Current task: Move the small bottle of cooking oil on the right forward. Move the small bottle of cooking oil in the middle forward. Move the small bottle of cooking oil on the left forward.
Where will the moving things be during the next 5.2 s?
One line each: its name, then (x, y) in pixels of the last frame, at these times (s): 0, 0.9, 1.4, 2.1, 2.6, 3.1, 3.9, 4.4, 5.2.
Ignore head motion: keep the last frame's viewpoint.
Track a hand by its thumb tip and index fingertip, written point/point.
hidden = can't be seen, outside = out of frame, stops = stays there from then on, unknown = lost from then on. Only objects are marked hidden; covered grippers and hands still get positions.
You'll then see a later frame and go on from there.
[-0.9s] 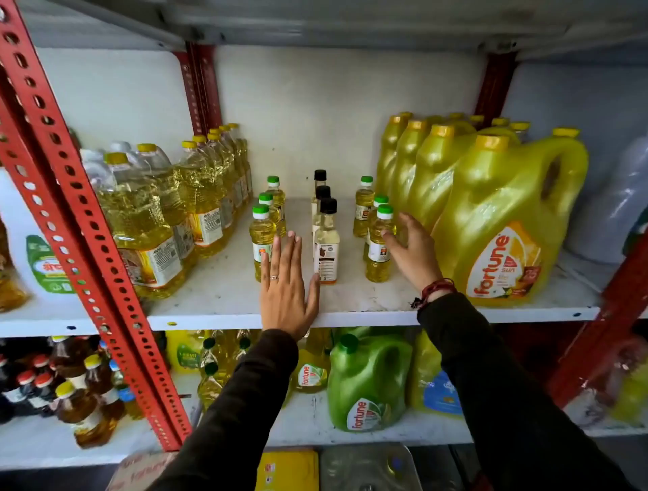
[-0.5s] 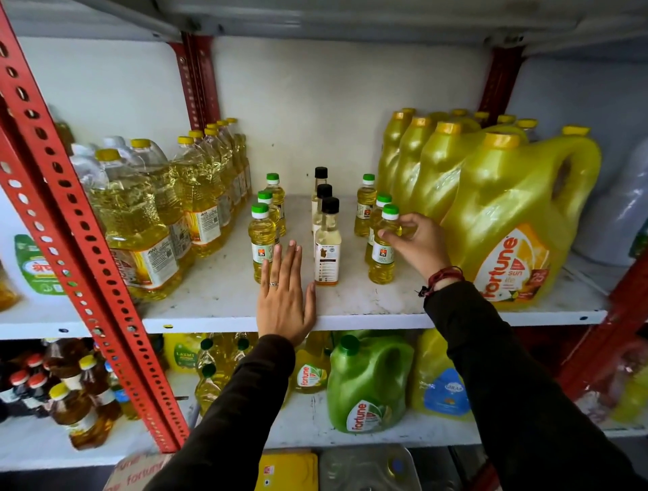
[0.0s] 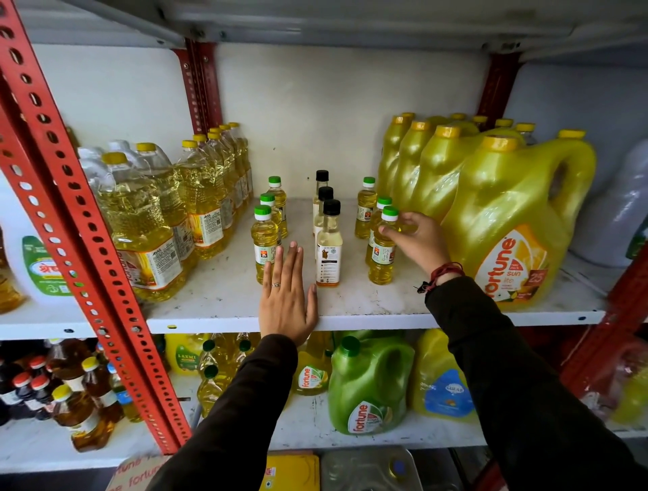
small green-capped oil bottle: (383, 248) (388, 255) (406, 273) (406, 268) stops
small black-capped oil bottle: (329, 246) (329, 246) (329, 246) (329, 246) (328, 246) (326, 247) (329, 263) (330, 269) (317, 260)
left hand: (312, 282)/(293, 247) (313, 283)/(293, 247) (313, 282)/(292, 247) (309, 280)/(291, 246) (308, 281)/(291, 246) (307, 282)/(291, 246) (306, 283)/(291, 247) (306, 283)/(291, 247) (243, 274)/(226, 239)
right hand: (379, 228)/(396, 218) (380, 238)/(398, 233) (397, 257)/(415, 248) (393, 217)/(422, 190) (324, 231)/(332, 222) (315, 229)/(338, 224) (325, 242)/(330, 240) (325, 247)/(331, 244) (271, 199)/(298, 172)

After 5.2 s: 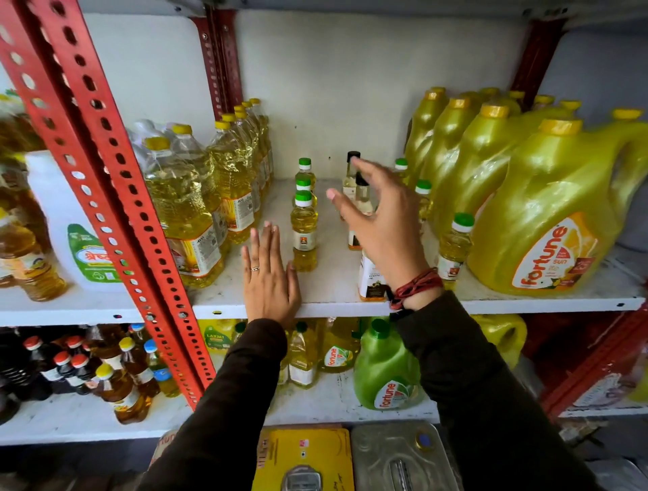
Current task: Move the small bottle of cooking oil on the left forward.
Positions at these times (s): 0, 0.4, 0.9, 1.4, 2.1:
small green-capped oil bottle: (304, 232) (303, 234) (304, 235) (303, 237) (300, 262)
left hand: (288, 261)/(269, 226) (272, 264)/(258, 230) stops
right hand: (332, 189)/(356, 160) (296, 218)/(301, 211) (284, 215)/(313, 213) (289, 224)/(306, 213) (283, 248)/(302, 234)

